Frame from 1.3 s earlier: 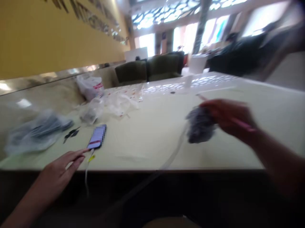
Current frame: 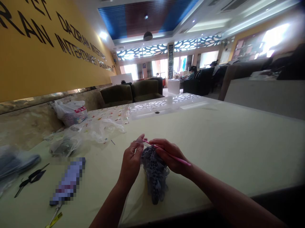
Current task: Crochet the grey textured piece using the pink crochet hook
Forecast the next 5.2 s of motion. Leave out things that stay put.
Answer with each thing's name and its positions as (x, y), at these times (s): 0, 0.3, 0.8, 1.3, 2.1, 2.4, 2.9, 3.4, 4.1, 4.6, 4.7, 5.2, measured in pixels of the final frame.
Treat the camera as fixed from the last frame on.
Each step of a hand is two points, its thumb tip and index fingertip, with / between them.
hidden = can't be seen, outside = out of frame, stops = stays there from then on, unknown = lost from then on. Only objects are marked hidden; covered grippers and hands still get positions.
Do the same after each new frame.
grey crocheted piece: (155, 172) (156, 169) (153, 174) (152, 169) (154, 175) (153, 177) (148, 169) (147, 165) (153, 172) (151, 175) (151, 175) (146, 167)
pink crochet hook: (168, 154) (166, 151) (165, 157) (165, 157) (164, 159) (165, 160) (167, 162) (164, 168) (157, 166) (161, 164) (161, 164) (167, 155)
left hand: (144, 144)/(146, 135) (148, 142)/(143, 130) (143, 139)/(147, 142) (136, 138)/(148, 142) (154, 161)/(159, 155) (153, 165)/(158, 149) (147, 161)/(149, 159) (145, 157)/(148, 153) (150, 157)/(149, 146) (150, 160)/(150, 146) (149, 160)/(149, 146) (145, 157)/(147, 146)
right hand: (158, 150)/(150, 144) (157, 147)/(153, 141) (155, 152)/(151, 150) (156, 152)/(152, 149) (154, 158)/(147, 152) (155, 164)/(149, 160) (156, 160)/(150, 164) (155, 161)/(151, 162) (151, 160)/(149, 162) (152, 163)/(148, 161) (152, 162)/(148, 160) (157, 157)/(155, 161)

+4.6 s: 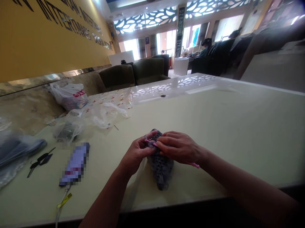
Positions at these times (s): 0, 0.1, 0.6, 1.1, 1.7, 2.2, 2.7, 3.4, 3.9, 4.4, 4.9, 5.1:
grey crocheted piece: (160, 163) (160, 164) (153, 154) (165, 156) (159, 158) (154, 161) (152, 160) (155, 161) (154, 166) (149, 159) (162, 166) (164, 162)
pink crochet hook: (172, 153) (171, 153) (180, 143) (178, 139) (170, 150) (173, 156) (174, 152) (172, 151) (173, 157) (180, 147) (174, 149) (179, 145)
left hand: (158, 148)/(157, 132) (157, 148)/(157, 132) (152, 144)/(154, 132) (147, 135)/(154, 133) (157, 142)/(148, 126) (152, 143)/(150, 127) (151, 144)/(150, 126) (155, 146)/(146, 123) (155, 146)/(156, 128) (146, 144)/(150, 129) (161, 146)/(163, 135) (154, 141)/(162, 140)
right hand: (161, 151)/(156, 148) (161, 150)/(156, 148) (167, 145)/(164, 149) (165, 138)/(164, 140) (159, 145)/(159, 147) (160, 149)/(161, 150) (162, 149)/(160, 150) (161, 149)/(159, 149) (163, 150)/(161, 151) (167, 147)/(166, 150) (164, 143)/(158, 141) (168, 140)/(163, 140)

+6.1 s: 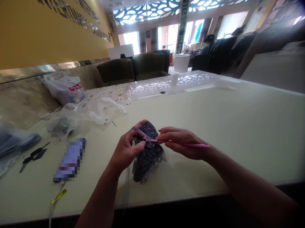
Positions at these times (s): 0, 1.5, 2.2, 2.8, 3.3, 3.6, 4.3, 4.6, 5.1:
grey crocheted piece: (148, 154) (149, 158) (165, 154) (157, 158) (147, 165) (144, 159) (150, 162) (146, 161) (146, 161)
pink crochet hook: (178, 143) (180, 147) (180, 137) (170, 149) (173, 156) (180, 145) (162, 142) (153, 149) (145, 168)
left hand: (146, 142)/(147, 138) (146, 141)/(147, 123) (144, 131)/(148, 126) (157, 142)/(144, 120) (149, 143)/(151, 123) (145, 140)/(148, 124) (136, 132)/(143, 143) (125, 133)/(132, 147) (122, 136)/(123, 155)
right hand: (165, 143)/(157, 144) (165, 145)/(164, 148) (167, 133)/(168, 136) (157, 144)/(156, 144) (161, 150)/(160, 151) (166, 143)/(166, 147) (161, 167)/(147, 145) (155, 157)/(157, 159) (160, 156)/(158, 158)

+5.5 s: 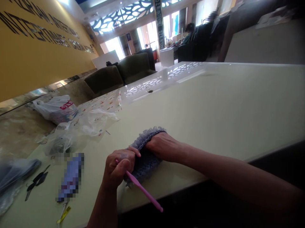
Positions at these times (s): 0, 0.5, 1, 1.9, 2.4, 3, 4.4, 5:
grey crocheted piece: (144, 155) (145, 149) (139, 150) (138, 159) (139, 158) (139, 155) (156, 149) (154, 148)
pink crochet hook: (142, 189) (157, 188) (161, 193) (146, 216) (143, 209) (140, 201) (168, 122) (165, 121)
left hand: (128, 158)/(125, 176) (155, 169)/(141, 177) (159, 173)/(151, 183) (143, 190)/(133, 203) (150, 194)/(146, 206) (135, 183)/(131, 198) (149, 134)/(148, 119) (146, 130)/(134, 114)
right hand: (151, 148)/(151, 154) (144, 152)/(142, 154) (147, 157)/(143, 156) (144, 158)/(138, 156) (145, 160)/(135, 157) (146, 158)/(142, 158) (155, 118)/(152, 122) (154, 120)/(152, 124)

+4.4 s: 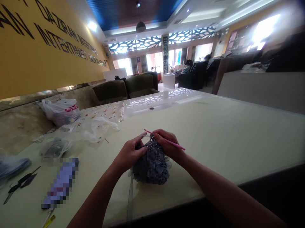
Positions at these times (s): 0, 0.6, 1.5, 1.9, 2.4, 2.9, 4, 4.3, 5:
grey crocheted piece: (152, 163) (151, 161) (137, 177) (139, 171) (142, 169) (144, 172) (142, 169) (139, 174) (143, 173)
pink crochet hook: (165, 139) (163, 138) (164, 149) (161, 159) (157, 162) (154, 161) (152, 161) (154, 157) (156, 148)
left hand: (148, 147)/(147, 134) (145, 143)/(136, 128) (139, 155)/(138, 133) (140, 152)/(136, 131) (143, 150)/(132, 129) (145, 152)/(134, 135) (142, 155)/(140, 136) (136, 155)/(135, 134) (142, 153)/(142, 138)
right hand: (154, 134)/(151, 137) (154, 135)/(151, 138) (152, 154)/(148, 156) (147, 154)/(146, 156) (145, 152)/(145, 152) (149, 147)/(147, 149) (145, 157)/(145, 158) (147, 157)/(144, 156) (147, 146)/(148, 151)

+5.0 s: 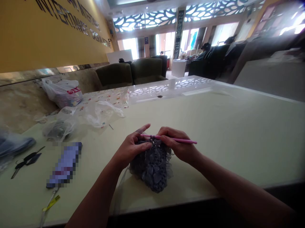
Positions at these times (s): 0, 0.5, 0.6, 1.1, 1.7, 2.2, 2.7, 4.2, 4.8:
grey crocheted piece: (152, 165) (151, 170) (152, 171) (146, 169) (145, 170) (158, 161) (155, 168) (143, 174) (142, 166)
pink crochet hook: (169, 139) (165, 145) (165, 146) (165, 153) (170, 145) (174, 138) (170, 142) (172, 151) (168, 154)
left hand: (152, 143)/(151, 127) (153, 142)/(146, 123) (154, 143)/(148, 124) (150, 145)/(152, 129) (148, 147)/(153, 132) (144, 136)/(144, 128) (137, 127)/(153, 136) (149, 156)/(150, 157) (145, 150)/(147, 151)
right hand: (159, 136)/(160, 142) (157, 143)/(155, 147) (155, 144)/(155, 148) (156, 147)/(157, 150) (160, 144)/(161, 149) (164, 134)/(164, 138) (161, 139)/(160, 142) (160, 151)/(154, 158) (157, 152)/(157, 157)

